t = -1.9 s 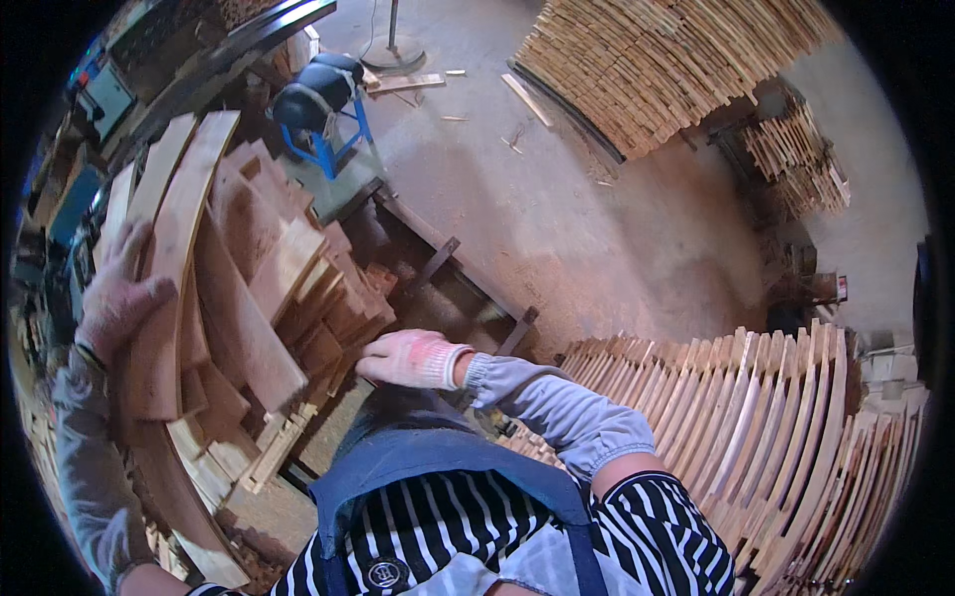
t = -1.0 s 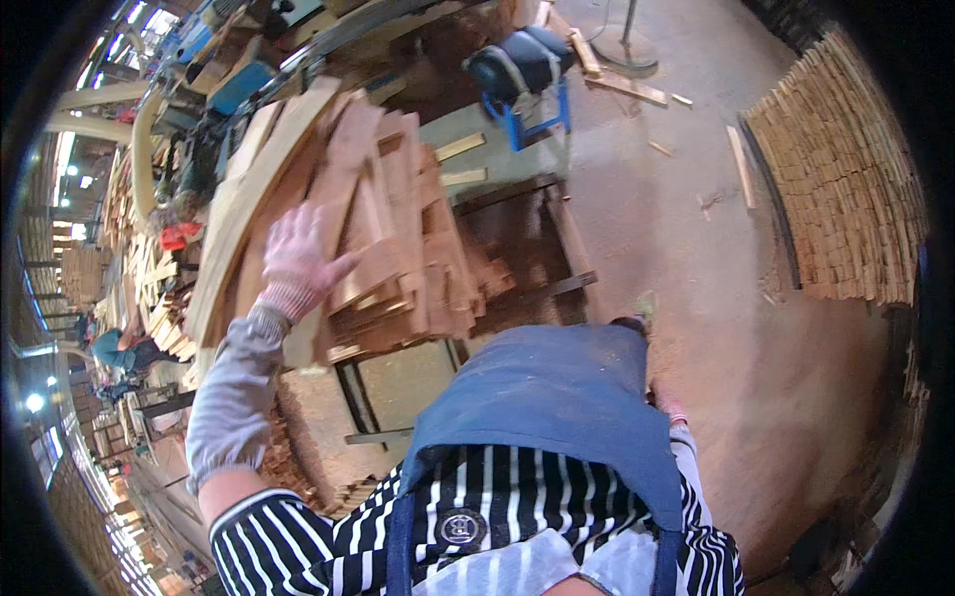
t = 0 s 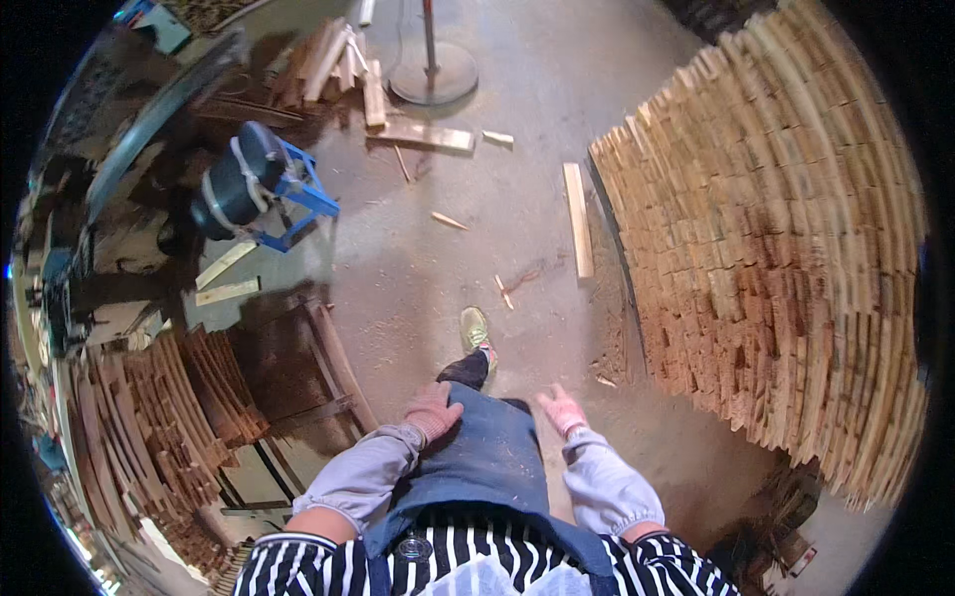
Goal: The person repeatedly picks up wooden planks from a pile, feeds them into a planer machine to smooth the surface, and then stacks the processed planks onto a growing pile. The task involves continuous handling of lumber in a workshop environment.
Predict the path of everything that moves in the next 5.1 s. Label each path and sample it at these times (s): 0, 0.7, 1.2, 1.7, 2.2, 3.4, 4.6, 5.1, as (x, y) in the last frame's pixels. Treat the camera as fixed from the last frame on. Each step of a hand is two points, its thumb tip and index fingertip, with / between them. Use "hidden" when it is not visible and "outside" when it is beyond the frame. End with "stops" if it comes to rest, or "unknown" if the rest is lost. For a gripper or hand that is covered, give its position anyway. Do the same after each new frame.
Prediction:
pale wooden plank: (577, 219) (573, 228) (545, 216) (394, 179) (202, 199) (136, 203) (103, 216) hidden
pair of wooden planks: hidden hidden hidden hidden hidden hidden (104, 505) (121, 517)
pale wooden plank: hidden hidden hidden hidden hidden (105, 467) (105, 467) (115, 524)
left hand: (461, 408)/(447, 387) (465, 426)/(440, 400) (502, 405)/(479, 394) (413, 266)/(423, 261) (136, 214)/(182, 149) (141, 444)/(148, 453) (101, 470)/(122, 500) (108, 459)/(128, 494)
right hand: (541, 397)/(561, 385) (567, 283)/(586, 277) (592, 252)/(552, 260) (517, 273)/(495, 211) (338, 199)/(296, 148) (159, 180)/(142, 174) (95, 214)/(92, 211) (72, 465)/(69, 476)

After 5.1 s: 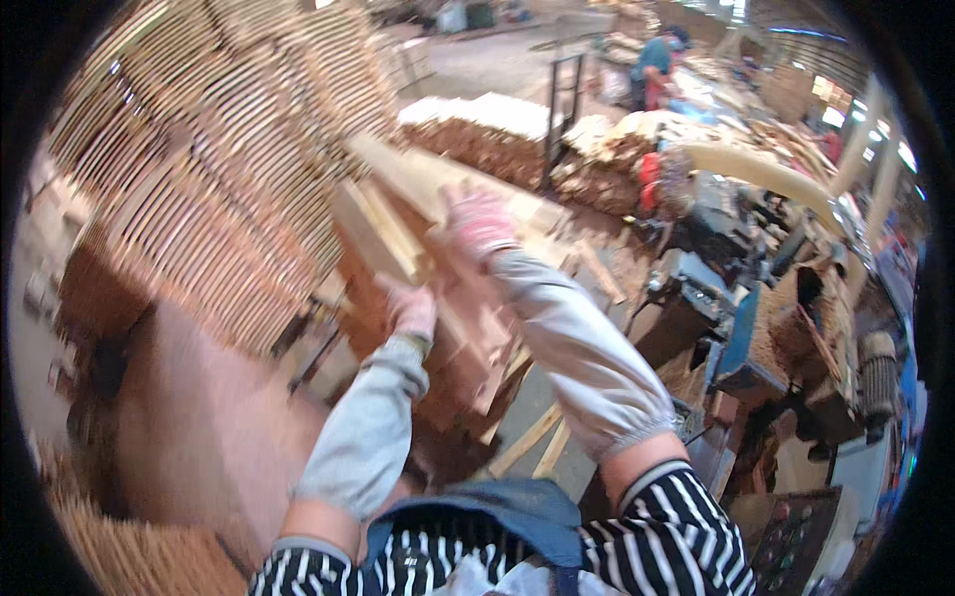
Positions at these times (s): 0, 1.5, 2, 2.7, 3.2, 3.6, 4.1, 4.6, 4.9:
pair of wooden planks: (380, 238) (530, 299) (695, 426) (691, 504) (746, 427) (710, 509) (777, 472) hidden hidden
pale wooden plank: (418, 186) (716, 460) hidden hidden hidden hidden hidden hidden hidden
wooden plank: hidden hidden (431, 308) (385, 298) (419, 253) (443, 260) (395, 269) (729, 362) (646, 542)
left hand: (446, 280)/(395, 271) (528, 275)/(494, 238) (616, 373)/(595, 310) (390, 276)/(378, 288) (431, 224)/(411, 235) (450, 236)/(432, 237) (385, 242)/(385, 250) (643, 399)/(656, 391) (634, 397)/(648, 353)
right hand: (462, 227)/(473, 190) (682, 460)/(698, 443) (633, 527)/(676, 503) (631, 567)/(664, 569) (690, 494)/(722, 492) (698, 525)/(679, 504) (777, 458)/(769, 467) (635, 447)/(665, 416) (587, 590)/(623, 590)

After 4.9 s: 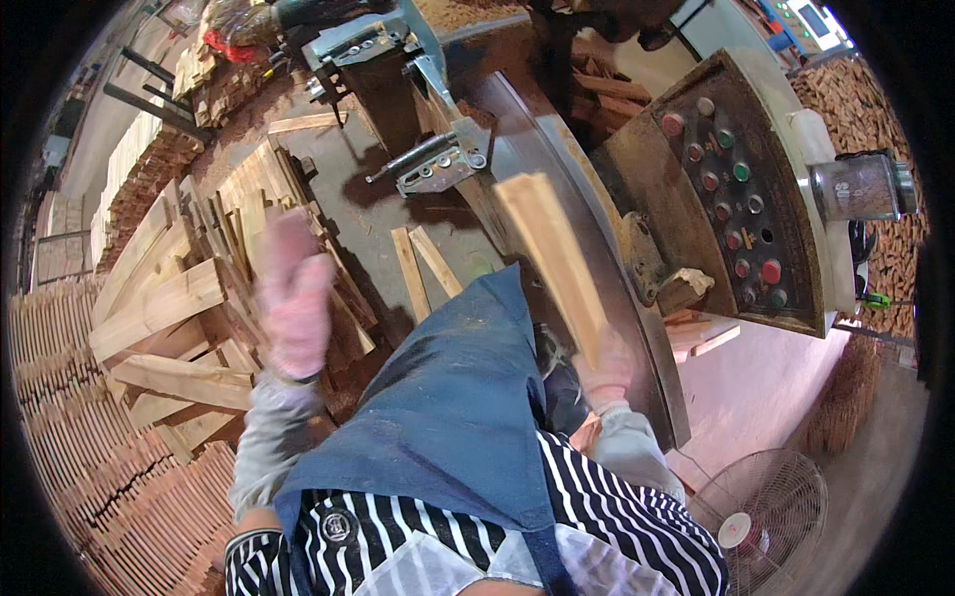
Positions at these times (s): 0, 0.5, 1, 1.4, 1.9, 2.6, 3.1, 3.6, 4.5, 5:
wooden plank: (555, 268) (562, 90) (564, 235) (541, 152) (451, 140) hidden hidden hidden hidden hidden
wooden plank: (182, 381) (158, 362) (180, 385) (161, 368) (179, 391) (174, 397) (183, 285) (550, 265) (518, 160) (534, 166)
wide pale wooden plank: (155, 310) (155, 310) (155, 310) (155, 310) (125, 323) (581, 261) (509, 119) hidden hidden hidden
pale wooden plank: hidden hidden hidden hidden hidden hidden (162, 386) (171, 363) (170, 394) (160, 331)
left hand: (307, 260)/(269, 214) (181, 358)/(172, 381) (164, 356)/(153, 380) (151, 379)/(158, 358) (168, 399)/(182, 396) (154, 401)/(159, 390) (224, 266)/(223, 267) (143, 324)/(145, 357) (148, 396)/(155, 392) (147, 338)/(153, 330)
right hand: (572, 353)/(598, 316) (566, 197)/(593, 175) (591, 318)/(609, 289) (566, 218)/(577, 194) (188, 314)/(151, 280) (592, 332)/(610, 299) (465, 170)/(465, 137) (566, 339)/(581, 302) (554, 255)/(575, 218) (569, 243)/(594, 212)

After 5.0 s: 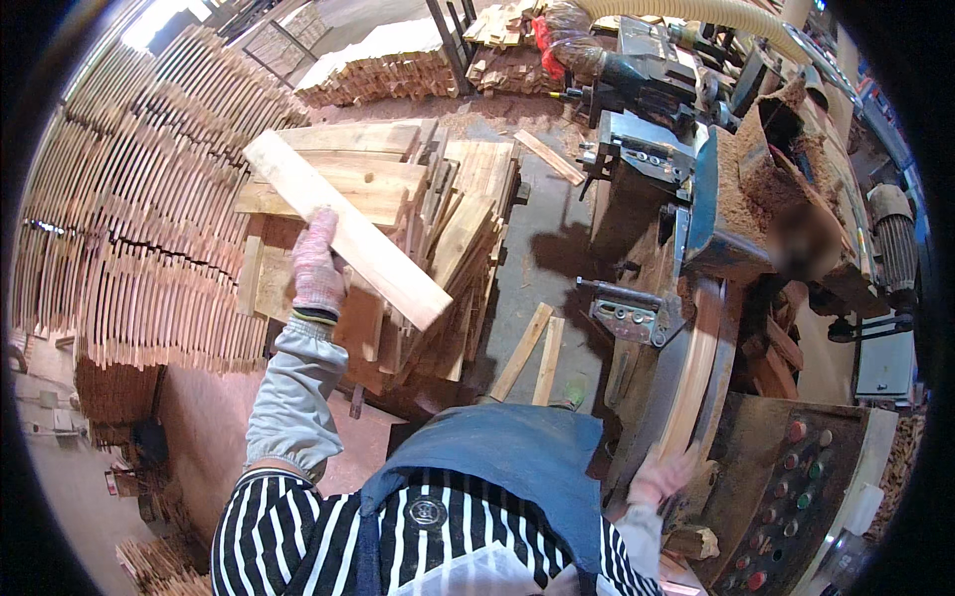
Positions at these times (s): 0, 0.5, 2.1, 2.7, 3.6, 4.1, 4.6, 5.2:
wooden plank: (691, 372) (696, 339) hidden hidden hidden hidden hidden hidden
pale wooden plank: (346, 226) (586, 243) hidden hidden hidden hidden hidden hidden
yellowish wooden plank: (321, 201) (321, 201) (338, 212) (270, 323) (665, 449) (709, 327) (709, 327) hidden
wooden plank: hidden hidden hidden (277, 333) (280, 243) (410, 230) (642, 444) (724, 303)
knotted wooden plank: (335, 185) (335, 185) (335, 185) (335, 185) (335, 185) (335, 185) (335, 185) (361, 159)
left hand: (324, 211)/(332, 208) (590, 290)/(588, 278) (334, 197)/(341, 198) (299, 317)/(326, 299) (253, 244)/(276, 233) (435, 260)/(442, 248) (387, 220)/(382, 173) (328, 180)/(349, 135)
right hand: (659, 447)/(694, 441) (582, 367)/(621, 328) (596, 403)/(650, 383) (377, 376)/(378, 309) (601, 524)/(632, 515) (619, 351)/(647, 319) (596, 521)/(635, 510) (681, 383)/(721, 376)

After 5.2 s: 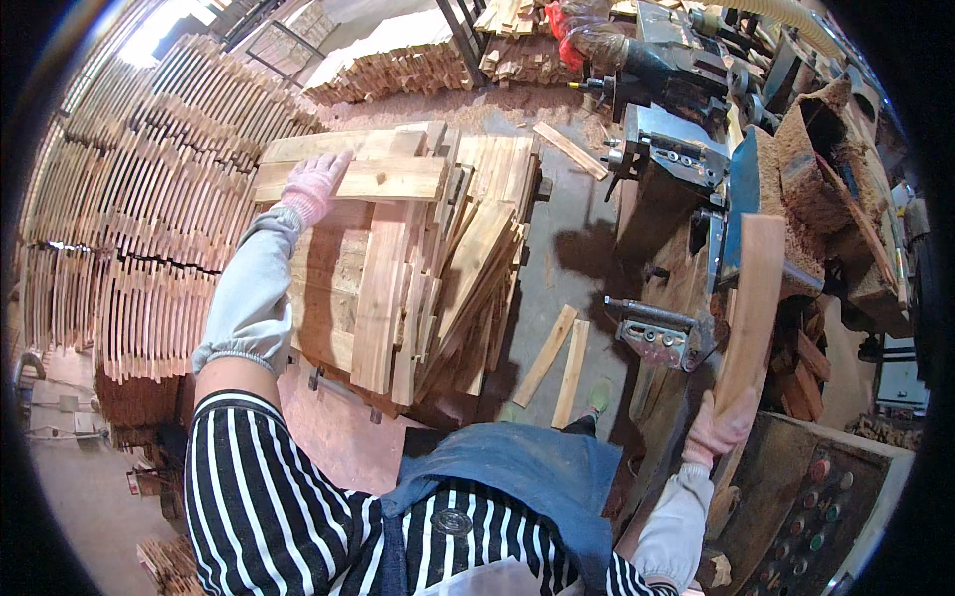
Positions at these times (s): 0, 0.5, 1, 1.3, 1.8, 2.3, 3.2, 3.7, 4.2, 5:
wooden plank: (751, 313) (675, 488) (746, 351) (729, 352) hidden hidden hidden hidden hidden hidden
knotted wooden plank: (355, 179) (387, 228) (436, 206) (564, 219) (679, 502) (774, 320) (726, 353) (744, 360) hidden hidden
pair of wooden planks: (343, 145) (343, 145) (343, 145) (343, 145) (386, 151) (273, 200) (342, 263) (644, 314) (704, 428) outside
pinkish wooden plank: (380, 291) (380, 291) (380, 291) (380, 291) (380, 291) (380, 291) (380, 291) (380, 291) (388, 209) (416, 244)
left hand: (323, 204)/(340, 154) (360, 250)/(371, 192) (427, 217)/(449, 178) (610, 322)/(631, 304) (325, 171)/(346, 124) (271, 238)/(248, 223) (309, 250)/(357, 245) (653, 316)/(648, 294) (396, 254)/(351, 222) (384, 185)/(400, 178)
right hand: (705, 400)/(746, 392) (630, 529)/(655, 525) (703, 372)/(736, 361) (598, 382)/(641, 324) (621, 558)/(664, 555) (716, 389)/(761, 395) (702, 403)/(732, 391) (612, 436)/(661, 387) (649, 515)/(681, 513) outside

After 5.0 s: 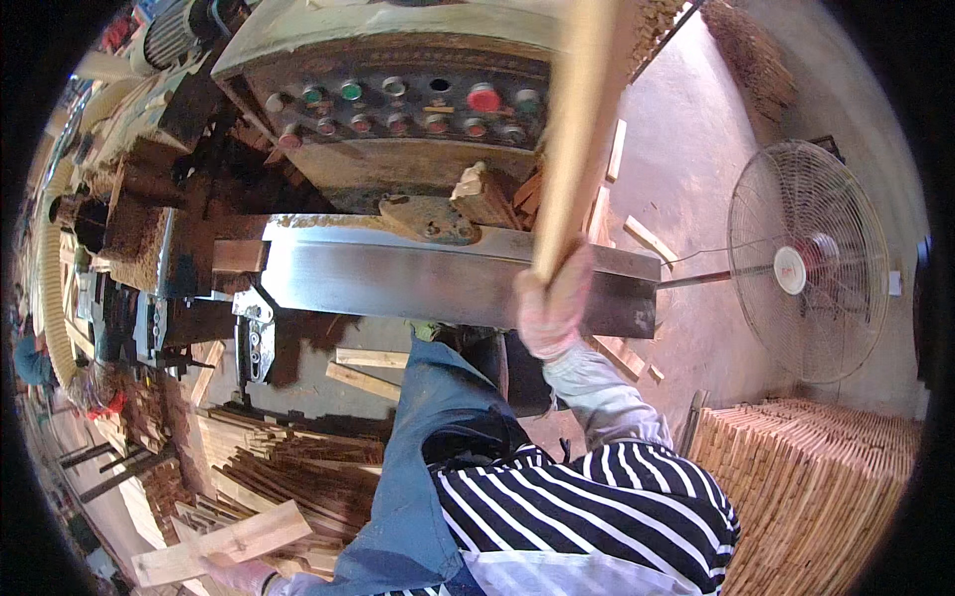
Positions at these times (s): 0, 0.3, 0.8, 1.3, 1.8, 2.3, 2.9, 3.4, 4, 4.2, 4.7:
pair of wooden planks: (582, 119) (660, 156) hidden hidden hidden hidden hidden hidden hidden hidden hidden
pinkish wooden plank: (221, 544) (198, 500) (295, 343) (326, 261) (223, 335) hidden hidden hidden hidden hidden hidden
yellowish wooden plank: outside outside outside outside outside (316, 337) (217, 234) (397, 275) (247, 283) (188, 342) hidden
pair of wooden planks: hidden hidden hidden outside outside outside outside (275, 587) (277, 582) (196, 511) (383, 257)
left hand: (198, 558)/(200, 543) (178, 513)/(180, 496) (256, 560)/(256, 587) outside (291, 591)/(304, 588) (263, 534)/(257, 538) outside outside/(274, 593) (278, 595)/(261, 573) (216, 505)/(204, 463) (257, 581)/(257, 576)
right hand: (518, 274)/(574, 232) (532, 226)/(574, 189) (421, 385)/(407, 359) (407, 274)/(389, 250) (294, 435)/(249, 426) (413, 352)/(381, 305) (287, 264)/(281, 213) (460, 304)/(452, 264) (259, 304)/(259, 285) (265, 486)/(227, 454) (476, 300)/(468, 255)

